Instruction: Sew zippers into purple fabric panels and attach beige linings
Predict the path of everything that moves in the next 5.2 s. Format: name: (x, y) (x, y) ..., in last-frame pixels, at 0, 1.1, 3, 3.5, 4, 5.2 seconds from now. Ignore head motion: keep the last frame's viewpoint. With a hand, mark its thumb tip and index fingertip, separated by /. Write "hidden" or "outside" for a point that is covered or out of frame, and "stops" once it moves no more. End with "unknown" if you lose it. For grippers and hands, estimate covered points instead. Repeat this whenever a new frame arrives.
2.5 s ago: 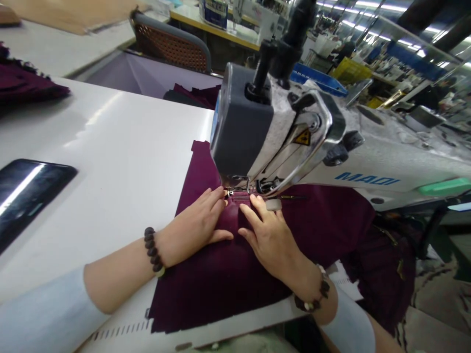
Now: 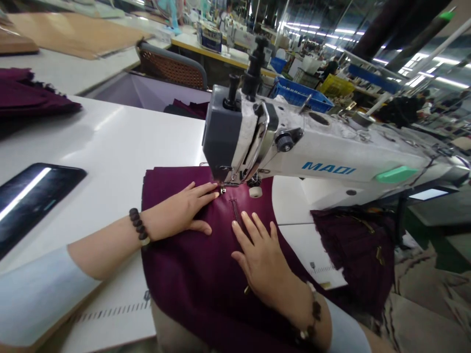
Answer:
purple fabric panel with zipper: (224, 265) (209, 252) (226, 265) (224, 266) (225, 263) (220, 261)
left hand: (214, 231)/(221, 195) (204, 213)/(215, 190) (221, 226)/(220, 193) stops
right hand: (234, 251)/(232, 223) (216, 242)/(223, 213) unknown

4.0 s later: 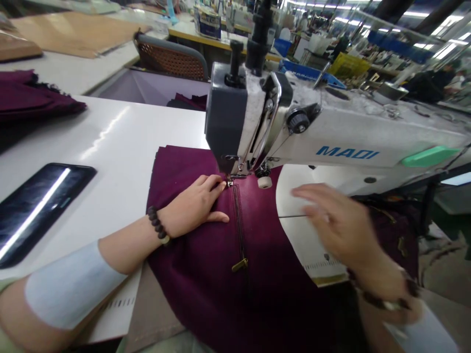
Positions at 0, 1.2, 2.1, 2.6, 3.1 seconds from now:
purple fabric panel with zipper: (235, 255) (230, 252) (230, 250) (222, 273) (217, 286)
left hand: (230, 219)/(227, 186) (227, 216)/(229, 184) (227, 214)/(228, 182) (221, 236)/(217, 197) (213, 243)/(208, 212)
right hand: (304, 202)/(289, 192) (235, 207)/(232, 187) (234, 205)/(231, 185) (237, 232)/(233, 208) (228, 240)/(227, 214)

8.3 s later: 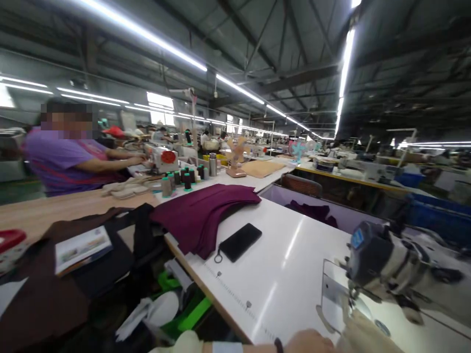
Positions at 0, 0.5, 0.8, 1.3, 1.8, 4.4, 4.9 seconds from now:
beige lining piece: hidden hidden (361, 322) outside outside outside outside

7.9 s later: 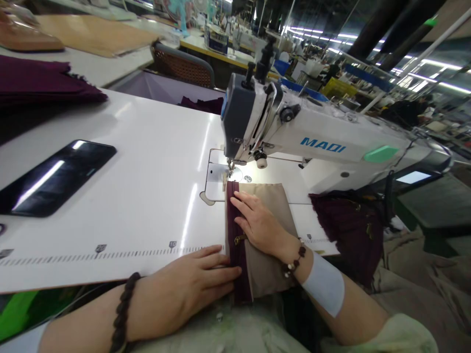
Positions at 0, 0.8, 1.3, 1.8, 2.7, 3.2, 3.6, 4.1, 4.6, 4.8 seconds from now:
beige lining piece: (263, 240) (264, 232) (263, 223) (261, 221) (262, 220) (260, 218) (258, 216) (238, 206) stops
purple zipper strip: (238, 242) (238, 236) (237, 226) (236, 224) (234, 221) (234, 221) (234, 223) (229, 219) stops
purple fabric panel with slit: (35, 78) (35, 78) (35, 78) (35, 78) (35, 78) (35, 78) (35, 78) (35, 78) outside outside
left hand: (223, 293)/(241, 294) (229, 203)/(233, 193) (229, 197)/(233, 185) (229, 195)/(234, 184) (234, 266)/(239, 262) (231, 270)/(241, 261) (230, 270)/(241, 262) (238, 278)/(237, 273) outside outside

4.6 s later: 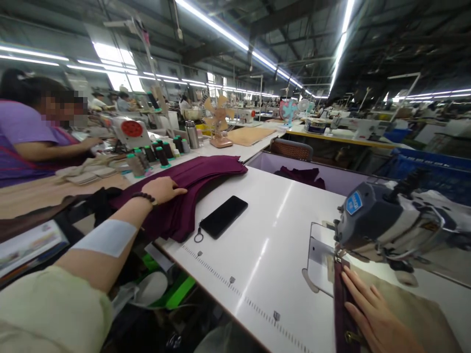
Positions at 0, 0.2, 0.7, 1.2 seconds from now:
purple fabric panel with slit: (180, 184) (179, 183) (181, 176) (251, 243)
left hand: (189, 188)/(179, 190) (190, 189)/(177, 192) (188, 152)/(181, 160) (300, 247)/(286, 239)

